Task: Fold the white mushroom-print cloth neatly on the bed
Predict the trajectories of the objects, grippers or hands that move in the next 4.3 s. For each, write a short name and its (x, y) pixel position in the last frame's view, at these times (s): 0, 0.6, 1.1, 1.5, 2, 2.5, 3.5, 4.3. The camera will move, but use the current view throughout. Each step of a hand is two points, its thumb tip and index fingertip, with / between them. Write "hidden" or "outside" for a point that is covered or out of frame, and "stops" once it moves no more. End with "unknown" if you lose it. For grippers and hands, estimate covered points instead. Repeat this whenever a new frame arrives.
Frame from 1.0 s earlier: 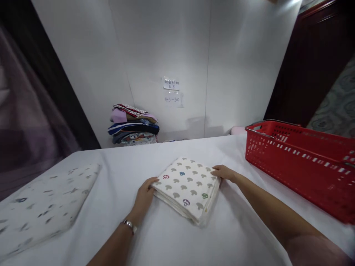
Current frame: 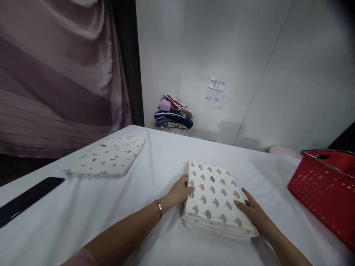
left hand: (194, 187)/(189, 176) (192, 181)/(190, 173) (190, 198)/(186, 197) (186, 194)/(185, 196) (186, 193)/(185, 195) (184, 193)/(186, 193) (183, 194)/(182, 198) (185, 193)/(183, 194)
right hand: (236, 195)/(244, 188) (249, 219)/(253, 205) (224, 235)/(217, 220) (209, 219)/(206, 207) (191, 204)/(193, 198) (190, 196)/(194, 196) (191, 200)/(190, 198) (217, 170)/(216, 165)

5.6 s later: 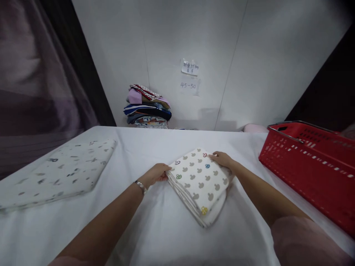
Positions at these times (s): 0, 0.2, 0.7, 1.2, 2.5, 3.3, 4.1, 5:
left hand: (174, 167)/(171, 169) (175, 166)/(171, 167) (174, 167)/(173, 164) (174, 174)/(174, 169) (205, 198)/(207, 183) (206, 200)/(207, 185) (196, 187)/(193, 174) (183, 177)/(178, 174)

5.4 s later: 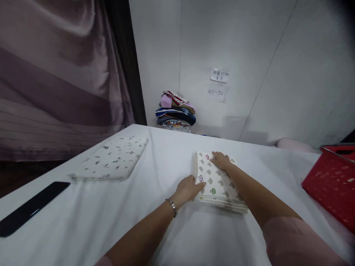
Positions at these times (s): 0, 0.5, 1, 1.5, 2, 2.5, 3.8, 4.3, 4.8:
white mushroom-print cloth: (218, 180) (221, 178) (227, 188) (228, 193) (244, 216) (216, 205) (215, 206) (216, 202) (220, 200)
left hand: (204, 183)/(196, 185) (206, 185)/(202, 188) (220, 197)/(222, 207) (196, 197)/(197, 174) (203, 156)/(198, 143) (196, 167)/(193, 170) (198, 170)/(192, 165) (208, 187)/(204, 173) (212, 251)/(219, 231)
right hand: (212, 159)/(212, 151) (221, 201)/(217, 186) (224, 214)/(219, 196) (249, 218)/(247, 206) (298, 186)/(279, 172) (235, 179)/(233, 179) (234, 173)/(236, 172) (229, 193)/(227, 181) (275, 230)/(275, 238)

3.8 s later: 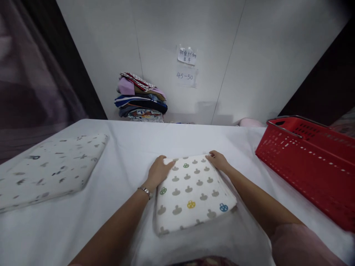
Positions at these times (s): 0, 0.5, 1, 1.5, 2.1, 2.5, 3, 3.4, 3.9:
white mushroom-print cloth: (192, 191) (193, 187) (194, 185) (195, 184) (193, 186) (192, 187) (192, 188) (191, 187) (186, 183)
left hand: (173, 161)/(166, 157) (184, 176)/(179, 162) (190, 234)/(195, 213) (177, 216)/(191, 204) (168, 224)/(187, 207) (169, 222)/(183, 203) (179, 227)/(182, 203) (168, 194)/(159, 179) (169, 167)/(166, 162)
right hand: (207, 156)/(208, 155) (203, 176)/(200, 165) (239, 195)/(238, 202) (232, 195)/(236, 198) (230, 201)/(233, 204) (228, 199)/(234, 206) (228, 194)/(228, 191) (217, 182)/(220, 169) (223, 179)/(222, 167)

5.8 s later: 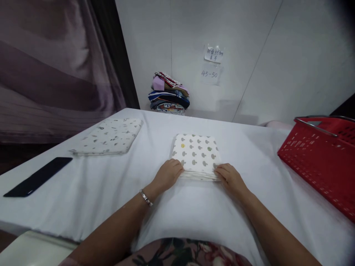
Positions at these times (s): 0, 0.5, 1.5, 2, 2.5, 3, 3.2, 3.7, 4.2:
left hand: (183, 169)/(183, 173) (184, 172)/(183, 173) (184, 173)/(184, 172) (184, 172)/(185, 171) (184, 171)/(185, 171) (187, 173)/(187, 167) (200, 176)/(201, 166) (206, 173)/(206, 170) (205, 172)/(205, 173)

